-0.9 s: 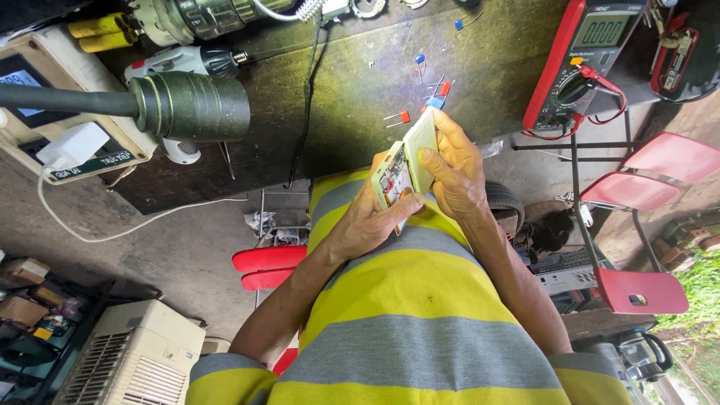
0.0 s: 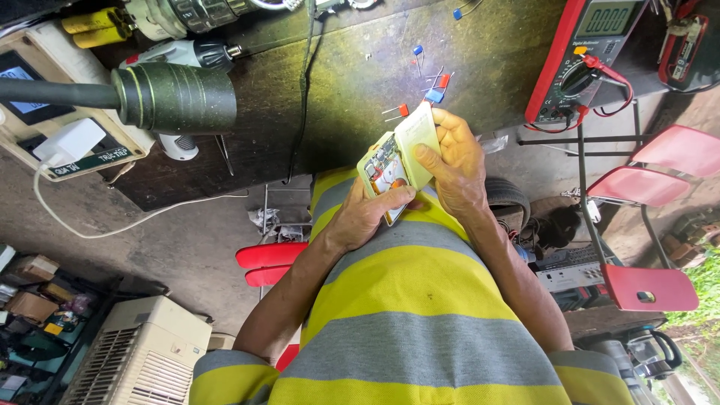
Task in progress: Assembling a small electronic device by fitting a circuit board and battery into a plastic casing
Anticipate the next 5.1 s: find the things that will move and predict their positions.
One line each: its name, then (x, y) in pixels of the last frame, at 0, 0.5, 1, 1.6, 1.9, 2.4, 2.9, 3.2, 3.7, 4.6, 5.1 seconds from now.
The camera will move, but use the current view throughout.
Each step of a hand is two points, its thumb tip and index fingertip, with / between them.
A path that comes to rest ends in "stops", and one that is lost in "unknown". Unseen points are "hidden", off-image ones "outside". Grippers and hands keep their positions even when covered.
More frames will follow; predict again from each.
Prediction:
open device casing with circuit board and copper coil: (384, 174) (386, 172) (374, 163) (363, 165) (362, 163) (358, 162) (368, 160) (374, 156) (375, 160) (367, 152) (380, 173)
white plastic casing cover: (417, 145) (418, 141) (484, 142) (447, 140) (440, 139) (455, 143) (425, 168) (399, 191) (393, 192) (441, 131) (440, 157)
small red capacitor: (443, 81) (443, 81) (443, 81) (443, 81) (445, 79) (446, 91) (436, 119) (397, 136) (388, 130) (376, 126) (391, 155)
left hand: (418, 195)/(419, 175) (420, 192)/(420, 168) (391, 165)/(385, 143) (379, 165)/(364, 118) (379, 163)/(364, 115) (376, 163)/(362, 114) (377, 150)/(373, 104) (337, 127)/(368, 102) (349, 135)/(376, 113) (369, 146)/(344, 111) (389, 165)/(371, 143)
right hand: (410, 143)/(426, 107) (414, 145)/(431, 107) (515, 92)/(492, 100) (460, 81)/(459, 61) (448, 80)/(449, 76) (450, 89)/(458, 95) (439, 122)/(437, 128) (403, 139)/(398, 145) (383, 145)/(383, 145) (444, 120)/(451, 106) (444, 153)/(454, 128)

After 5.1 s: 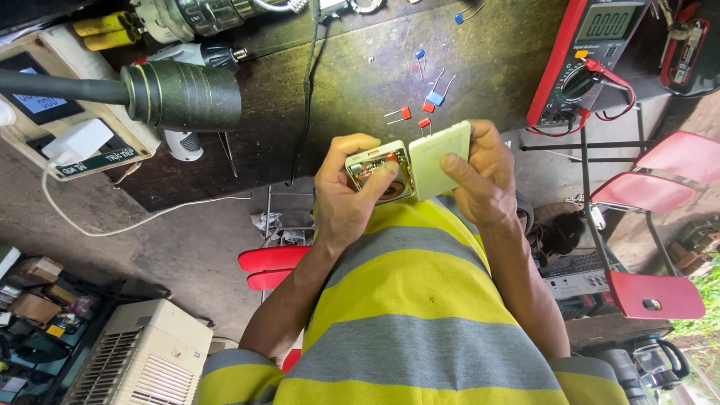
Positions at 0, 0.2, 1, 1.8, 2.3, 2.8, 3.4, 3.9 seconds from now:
open device casing with circuit board and copper coil: (380, 174) (385, 187) (378, 194) (378, 196) (377, 192) (389, 224) stops
white plastic casing cover: (440, 160) (443, 171) (428, 175) (433, 179) (439, 184) (448, 224) stops
small red capacitor: (391, 158) (399, 173) (380, 168) (387, 168) (391, 181) hidden hidden hidden
left hand: (390, 167)/(372, 145) (402, 186)/(380, 161) (377, 171)/(378, 156) (387, 178)/(372, 160) (388, 187)/(379, 174) (401, 237)/(387, 229) (408, 250)/(395, 246) (408, 250)/(396, 244)
right hand: (444, 156)/(454, 132) (446, 166)/(457, 140) (434, 169)/(442, 141) (441, 171)/(445, 146) (440, 185)/(448, 160) (438, 236)/(443, 219) (443, 246)/(447, 228) (445, 244)/(448, 227)

